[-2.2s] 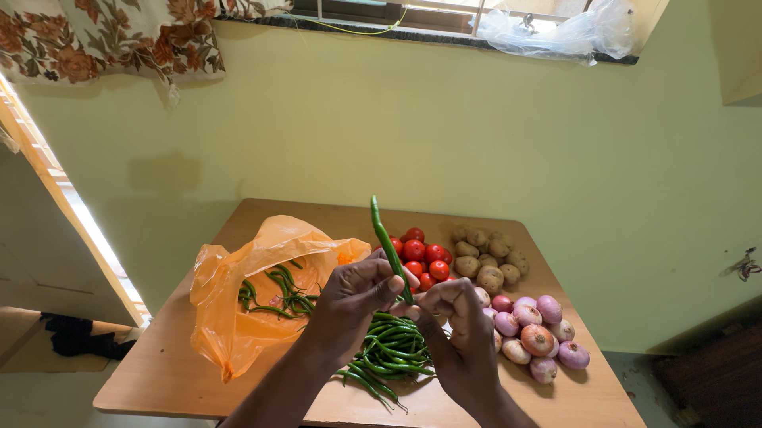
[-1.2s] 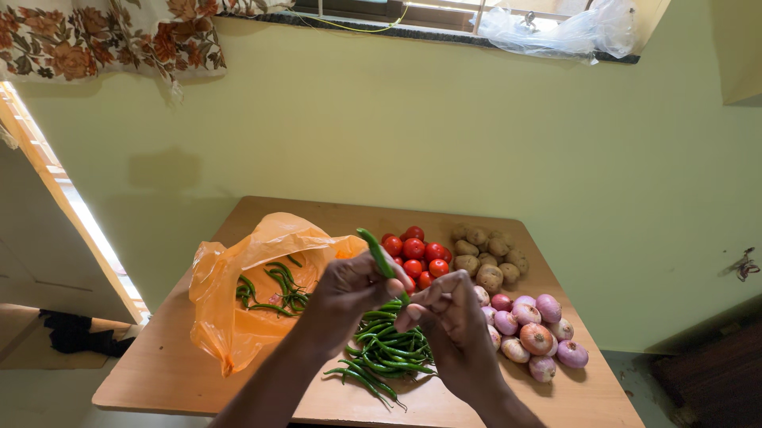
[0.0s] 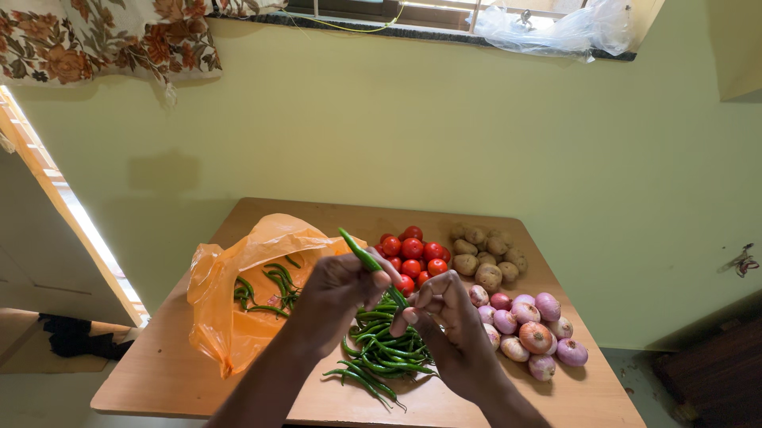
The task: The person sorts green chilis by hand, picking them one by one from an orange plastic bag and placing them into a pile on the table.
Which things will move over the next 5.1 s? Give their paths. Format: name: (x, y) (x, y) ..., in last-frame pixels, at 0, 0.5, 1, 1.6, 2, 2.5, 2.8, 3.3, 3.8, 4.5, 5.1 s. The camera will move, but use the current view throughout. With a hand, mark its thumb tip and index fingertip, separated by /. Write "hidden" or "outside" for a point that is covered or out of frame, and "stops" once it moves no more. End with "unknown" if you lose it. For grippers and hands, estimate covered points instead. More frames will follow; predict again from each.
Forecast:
green chili: (373, 265) (376, 275) (394, 276) (372, 290) (381, 275) (387, 258) (377, 261) (399, 250) (399, 261) (378, 258) (377, 265)
left hand: (384, 275)/(392, 278) (358, 251)/(365, 252) (397, 276)/(399, 276) (356, 251)/(365, 269) (377, 273)/(391, 283) (394, 284)/(397, 273) (369, 266)/(367, 256) (412, 293)/(419, 286) (406, 299)/(410, 297) (391, 278)/(395, 280) (369, 252)/(382, 265)
right hand: (410, 313)/(421, 306) (403, 318)/(410, 303) (404, 312)/(415, 295) (406, 316)/(402, 307) (413, 304)/(409, 297) (406, 308)/(406, 296) (402, 307)/(403, 292) (415, 302)/(429, 294) (414, 309)/(429, 301) (411, 306)/(421, 300) (398, 310)/(405, 293)

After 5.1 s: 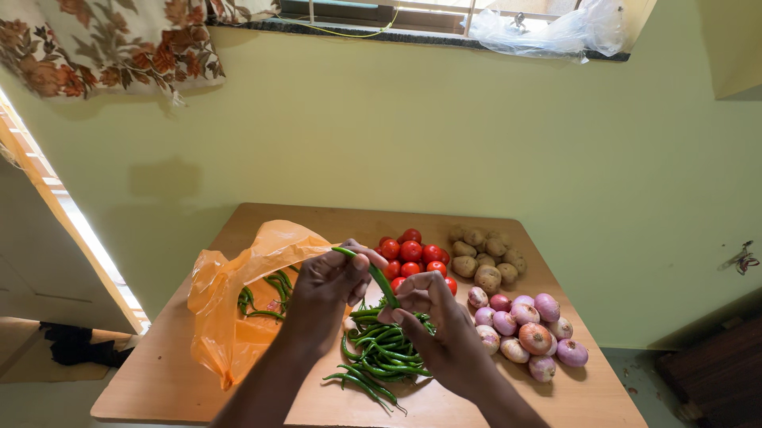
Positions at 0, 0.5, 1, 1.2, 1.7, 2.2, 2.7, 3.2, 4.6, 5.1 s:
green chili: (374, 270) (374, 282) (396, 276) (381, 274) (386, 262) (372, 270) (371, 258) (374, 259) (372, 270) (377, 260)
left hand: (365, 257)/(378, 269) (369, 265)/(373, 261) (402, 293)/(408, 292) (389, 285)/(388, 282) (405, 297)/(412, 292) (376, 269)/(373, 269) (397, 292)/(398, 293) (403, 292)/(407, 290) (368, 257)/(378, 266) (390, 276)/(399, 281)
right hand: (395, 314)/(401, 297) (389, 318)/(394, 296) (411, 304)/(416, 291) (407, 307)/(412, 292) (411, 312)/(422, 299) (394, 317)/(403, 298) (410, 307)/(419, 301) (412, 308)/(424, 295) (398, 311)/(405, 300) (408, 306)/(423, 299)

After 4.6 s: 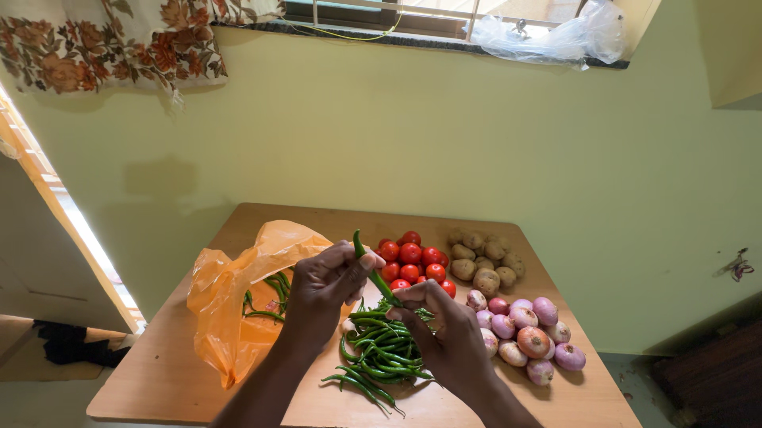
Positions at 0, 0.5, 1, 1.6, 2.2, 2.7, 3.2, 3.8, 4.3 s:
green chili: (373, 272) (378, 262) (373, 263) (383, 263) (376, 271) (388, 280) (385, 280) (381, 281) (405, 275)
left hand: (369, 259)/(378, 268) (390, 278)/(399, 283) (399, 284)/(403, 288) (398, 285)/(396, 286) (374, 264)/(381, 273) (377, 266)/(389, 268) (374, 269)/(379, 262) (377, 268)/(378, 271) (361, 277)/(340, 278)
right hand: (398, 313)/(405, 302) (408, 308)/(423, 302) (407, 306)/(419, 300) (400, 313)/(416, 299) (396, 315)/(403, 301) (399, 315)/(410, 293) (397, 313)/(398, 290) (405, 314)/(400, 295) (430, 292)/(427, 278)

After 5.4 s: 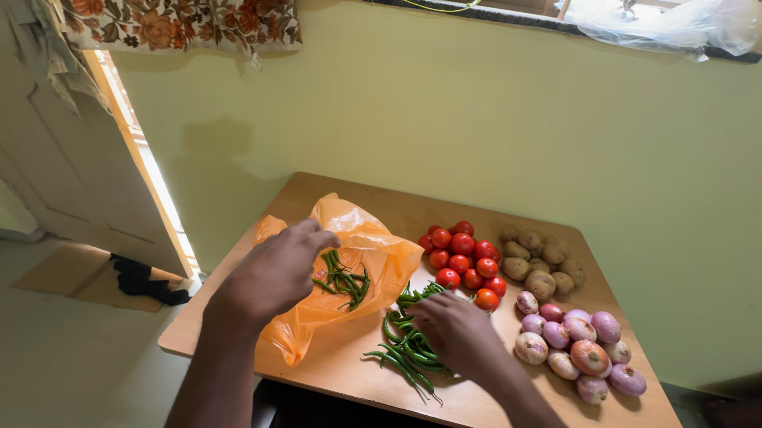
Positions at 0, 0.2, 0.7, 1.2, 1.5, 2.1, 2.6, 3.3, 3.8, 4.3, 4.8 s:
green chili: hidden hidden hidden hidden hidden (432, 312) (461, 268) (455, 253) (470, 251) (468, 252) (451, 257)
orange plastic bag: (330, 273) (328, 272) (317, 272) (315, 276) stops
left hand: (301, 272)/(334, 240) (311, 273)/(331, 247) (301, 264)/(321, 246) (302, 271)/(323, 250) (300, 265)/(319, 249) (411, 270)/(425, 265) (474, 289)/(477, 280) (474, 288)/(477, 288) (485, 299)/(484, 296) (484, 297)/(486, 292) (480, 303)/(483, 295)
right hand: (419, 325)/(414, 311) (376, 308)/(373, 304) (325, 252)/(321, 236) (308, 261)/(307, 245) (327, 243)/(326, 234) (475, 310)/(475, 294) (499, 295)/(504, 282) (487, 305)/(504, 299) (481, 306)/(508, 300) (483, 301)/(513, 295) (485, 310)/(504, 303)

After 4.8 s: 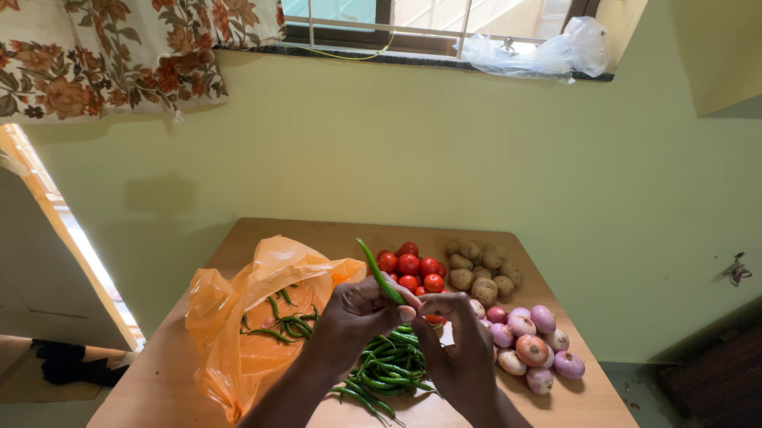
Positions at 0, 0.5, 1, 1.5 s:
green chili: (380, 276) (386, 290) (392, 299) (391, 286)
left hand: (408, 313)/(411, 305) (408, 306)/(410, 303) (390, 289)/(389, 290) (397, 295)/(398, 296)
right hand: (415, 319)/(429, 309) (403, 323)/(426, 302) (397, 329)/(410, 305) (406, 321)/(416, 312)

